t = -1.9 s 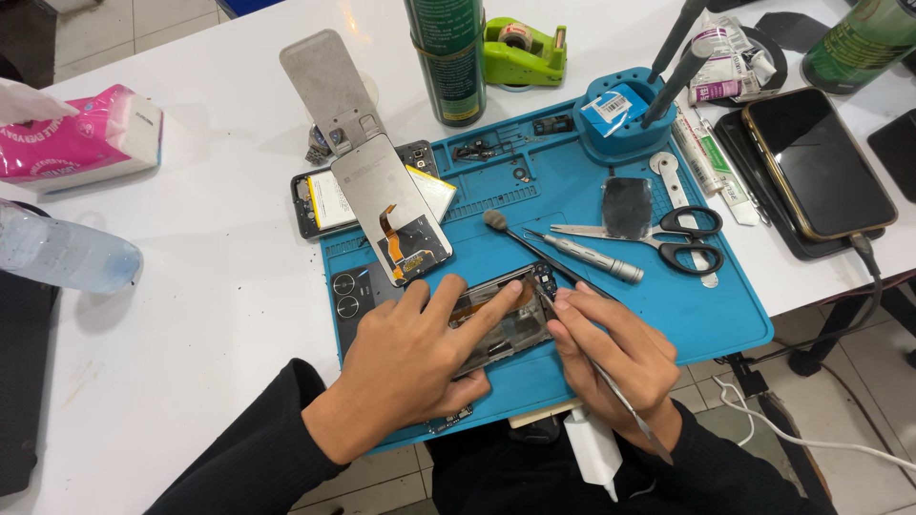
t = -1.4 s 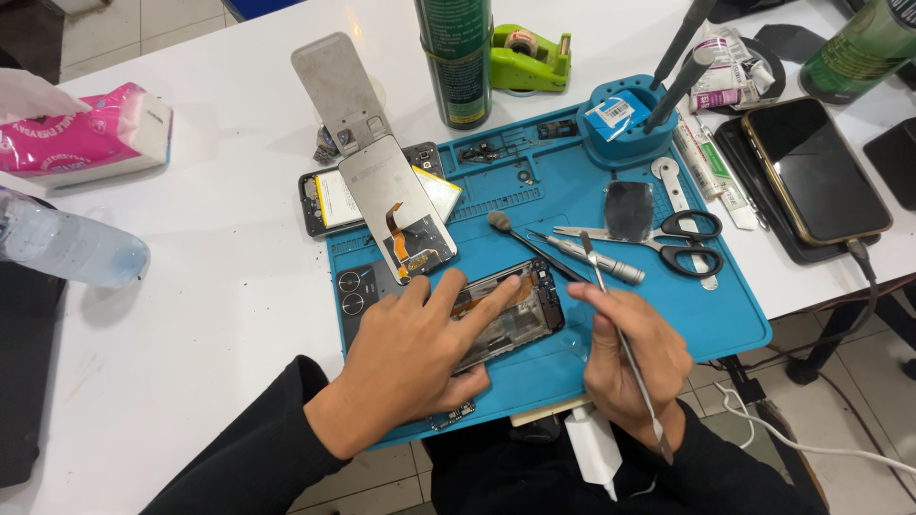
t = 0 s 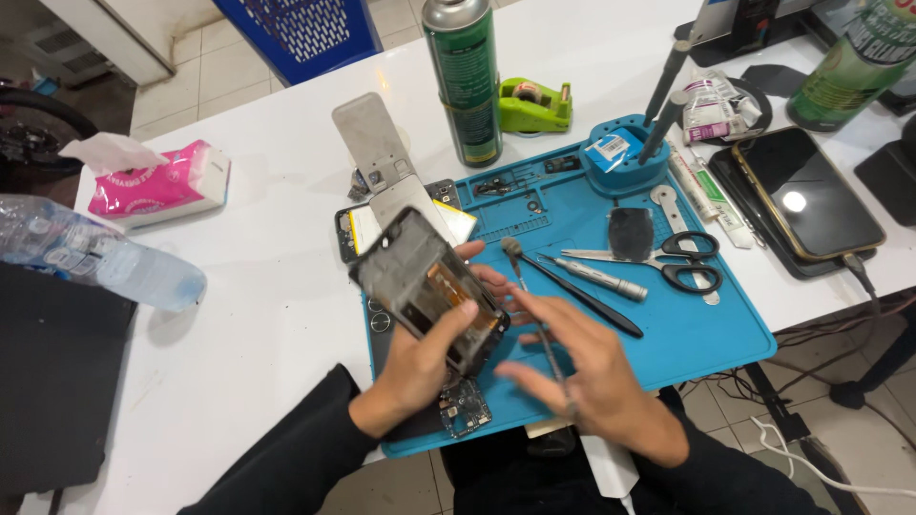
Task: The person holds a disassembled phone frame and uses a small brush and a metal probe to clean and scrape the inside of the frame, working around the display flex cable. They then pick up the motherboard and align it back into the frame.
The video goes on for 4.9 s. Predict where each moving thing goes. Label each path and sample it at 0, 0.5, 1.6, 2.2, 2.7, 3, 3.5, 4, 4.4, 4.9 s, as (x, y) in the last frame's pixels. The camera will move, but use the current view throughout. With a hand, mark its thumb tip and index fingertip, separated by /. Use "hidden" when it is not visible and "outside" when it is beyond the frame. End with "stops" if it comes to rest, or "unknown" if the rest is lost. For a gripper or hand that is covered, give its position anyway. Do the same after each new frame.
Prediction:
disassembled phone frame with orange flex cable: (429, 290) (444, 273) (468, 253) (453, 255) (452, 251) (451, 248) (449, 247) (449, 249) (441, 246) (435, 245)
double-ended metal probe: (550, 355) (579, 341) (581, 335) (586, 336) (593, 330) (595, 328) (584, 339) (571, 345) (583, 325) (588, 329)
left hand: (469, 301)/(478, 247) (469, 313)/(493, 255) (485, 307)/(497, 267) (486, 300)/(493, 265) (489, 296)/(494, 263) (495, 290)/(494, 261) (482, 289)/(491, 257) (485, 289)/(493, 259) (479, 287)/(483, 257) (480, 286)/(482, 256)
right hand: (505, 374)/(514, 287) (545, 324)/(535, 300) (540, 335)/(530, 314) (543, 327)/(542, 309) (546, 319)/(544, 305) (552, 315)/(548, 302) (541, 326)/(539, 305) (532, 328)/(533, 307) (540, 318)/(532, 304) (541, 320)/(536, 304)

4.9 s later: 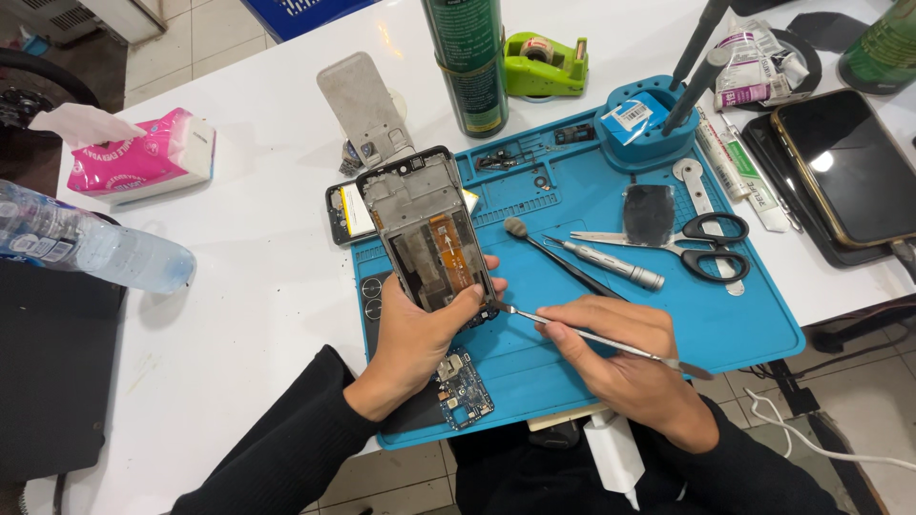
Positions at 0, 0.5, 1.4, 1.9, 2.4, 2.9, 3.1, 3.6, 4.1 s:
disassembled phone frame with orange flex cable: (426, 239) (425, 239) (441, 248) (452, 256) stops
double-ended metal probe: (603, 340) (597, 341) (600, 347) (623, 322) (616, 339) (573, 381) stops
left hand: (478, 287)/(481, 251) (480, 287)/(481, 253) (492, 297)/(494, 264) (499, 306)/(504, 272) (500, 306)/(505, 273) (490, 293)/(496, 268) (490, 292)/(496, 267) (491, 290)/(497, 270) (494, 296)/(499, 275)
right hand: (548, 328)/(542, 309) (547, 330)/(541, 302) (550, 331)/(546, 306) (569, 314)/(550, 299) (568, 323)/(556, 297) (531, 345)/(529, 314) stops

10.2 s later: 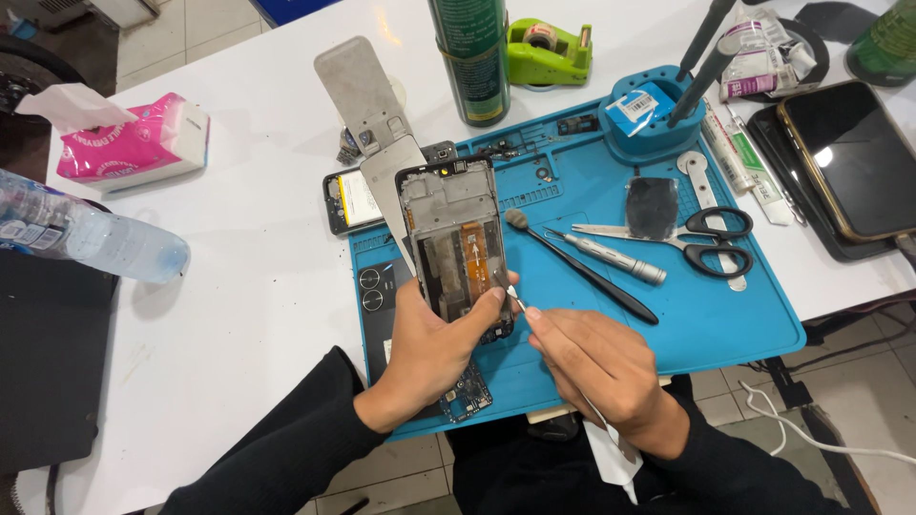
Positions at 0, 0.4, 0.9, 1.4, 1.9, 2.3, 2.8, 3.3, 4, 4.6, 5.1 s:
disassembled phone frame with orange flex cable: (454, 250) (454, 251) (448, 248) (456, 251) (433, 236) (399, 216) (383, 218) (452, 248) (470, 253) (465, 252) (452, 246)
double-ended metal probe: (570, 372) (572, 374) (573, 379) (568, 374) (578, 363) (608, 339) (589, 293) (600, 296) (602, 303) (604, 306) (622, 309)
left hand: (498, 293)/(505, 271) (497, 293)/(505, 270) (491, 288)/(499, 266) (501, 292)/(508, 270) (480, 272)/(484, 246) (450, 245)/(454, 222) (435, 248)/(442, 224) (473, 290)/(481, 261) (489, 298)/(500, 273) (486, 291)/(496, 267) (471, 291)/(482, 268)
right hand: (536, 334)/(532, 308) (534, 334)/(534, 308) (532, 337)/(531, 312) (531, 331)/(532, 304) (547, 324)/(547, 302) (564, 324)/(552, 313) (543, 299)/(541, 312) (550, 297)/(549, 308) (553, 302)/(552, 308) (557, 302)/(554, 308) (567, 298)/(561, 306)

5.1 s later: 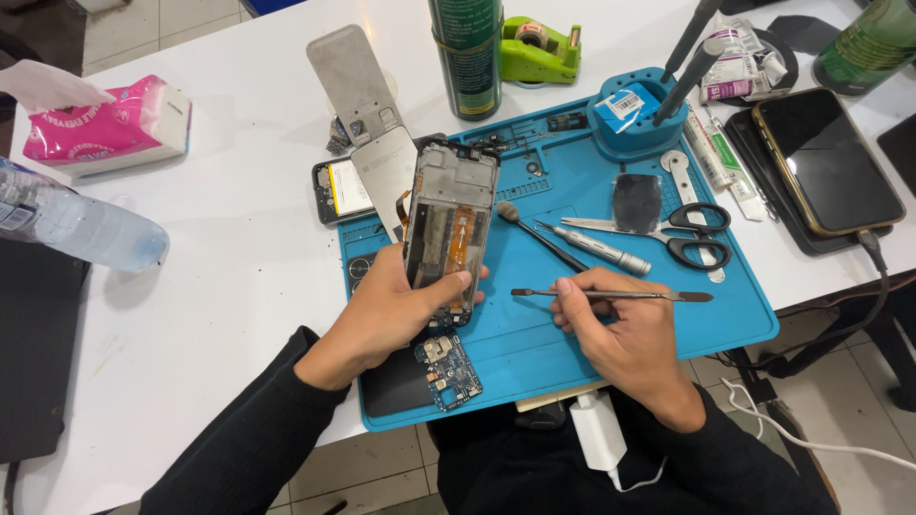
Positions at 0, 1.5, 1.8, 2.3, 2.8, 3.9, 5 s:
disassembled phone frame with orange flex cable: (448, 233) (455, 237) (454, 237) (455, 240) (468, 248) stops
double-ended metal probe: (611, 295) (592, 334) (604, 323) (619, 291) (610, 301) stops
left hand: (467, 277)/(477, 255) (486, 288)/(493, 250) (489, 292)/(492, 250) (497, 295)/(502, 255) (505, 304)/(514, 256) (507, 303)/(518, 258) (503, 311)/(516, 253)
right hand: (559, 284)/(553, 293) (549, 328)/(530, 290) (549, 306)/(533, 286) (576, 279)/(539, 276) (559, 297)/(533, 289) (561, 297)/(534, 289) (568, 294)/(541, 292)

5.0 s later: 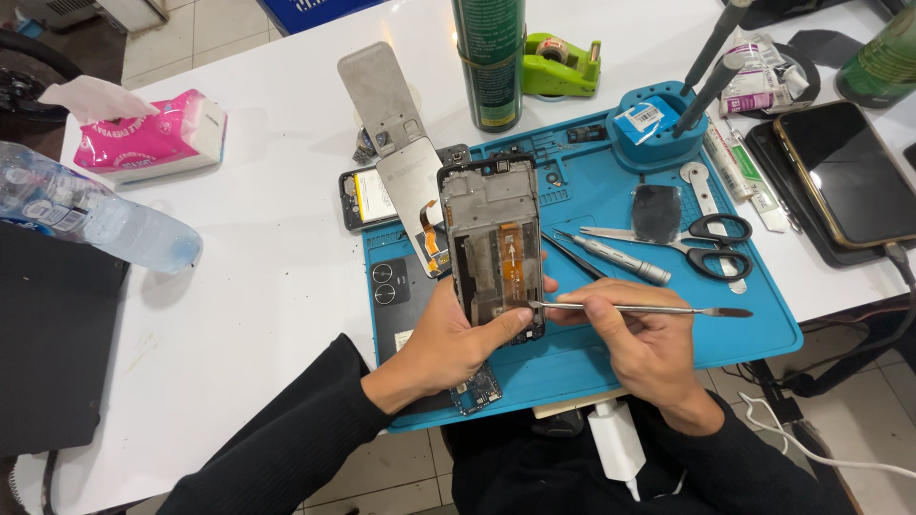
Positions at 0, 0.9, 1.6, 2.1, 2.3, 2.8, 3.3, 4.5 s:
left hand: (526, 316)/(539, 260) (530, 315)/(543, 263) (532, 313)/(545, 260) (534, 310)/(544, 257) (532, 310)/(545, 255) (502, 283)/(538, 253) (478, 270)/(515, 269) (496, 292)/(536, 264)
right hand: (591, 300)/(564, 299) (587, 304)/(562, 303) (585, 306)/(561, 304) (582, 309)/(561, 302) (589, 300)/(563, 298) (588, 299)/(562, 296) (585, 294)/(560, 290) (572, 306)/(553, 303)

